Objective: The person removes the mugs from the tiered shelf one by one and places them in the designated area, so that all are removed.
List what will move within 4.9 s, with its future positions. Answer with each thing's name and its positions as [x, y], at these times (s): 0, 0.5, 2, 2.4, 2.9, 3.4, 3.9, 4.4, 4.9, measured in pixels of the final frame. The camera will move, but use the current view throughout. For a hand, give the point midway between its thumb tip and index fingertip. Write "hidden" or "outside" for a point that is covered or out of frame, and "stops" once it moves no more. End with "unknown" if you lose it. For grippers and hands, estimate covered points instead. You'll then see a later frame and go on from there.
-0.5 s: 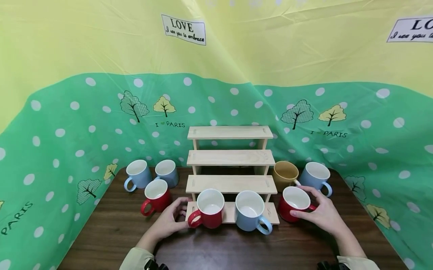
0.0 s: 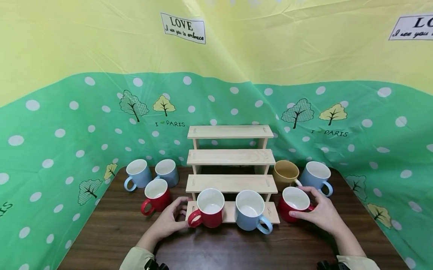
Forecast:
right hand: [302, 200] [302, 201] [280, 193] [263, 201] [256, 204] stops

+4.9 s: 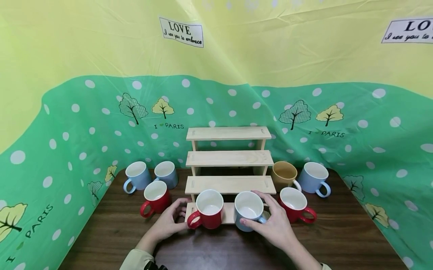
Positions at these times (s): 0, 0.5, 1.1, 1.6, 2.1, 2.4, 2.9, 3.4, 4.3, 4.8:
large light blue mug: [248, 211] [249, 211] [256, 207] [280, 198] [306, 190] [325, 186] [336, 190] [334, 198] [330, 203] [328, 204]
right hand: [253, 206] [253, 207] [261, 203] [288, 191] [318, 182] [337, 179] [347, 183] [344, 191] [341, 196] [339, 198]

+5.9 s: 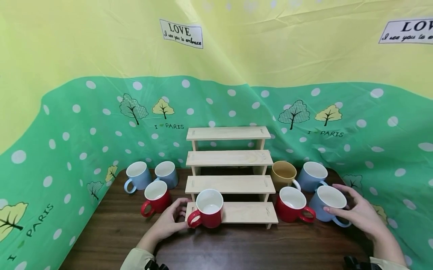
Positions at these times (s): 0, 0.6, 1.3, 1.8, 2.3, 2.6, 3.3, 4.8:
left hand: [197, 213] [197, 213] [197, 213] [197, 212] [197, 213] [197, 213] [197, 212] [201, 197]
right hand: [339, 196] [336, 184] [293, 190] [279, 197] [274, 210] stops

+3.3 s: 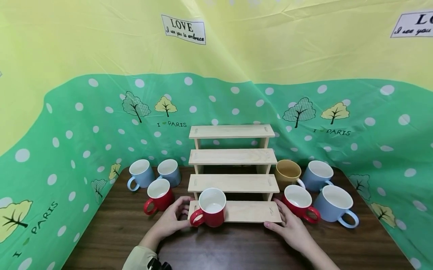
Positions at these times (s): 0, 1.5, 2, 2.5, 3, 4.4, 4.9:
red mug with white interior: [212, 207] [212, 207] [212, 207] [212, 207] [212, 207] [192, 199] [153, 185]
left hand: [200, 211] [204, 197] [217, 203] [220, 205] [221, 204] [201, 199] [159, 183]

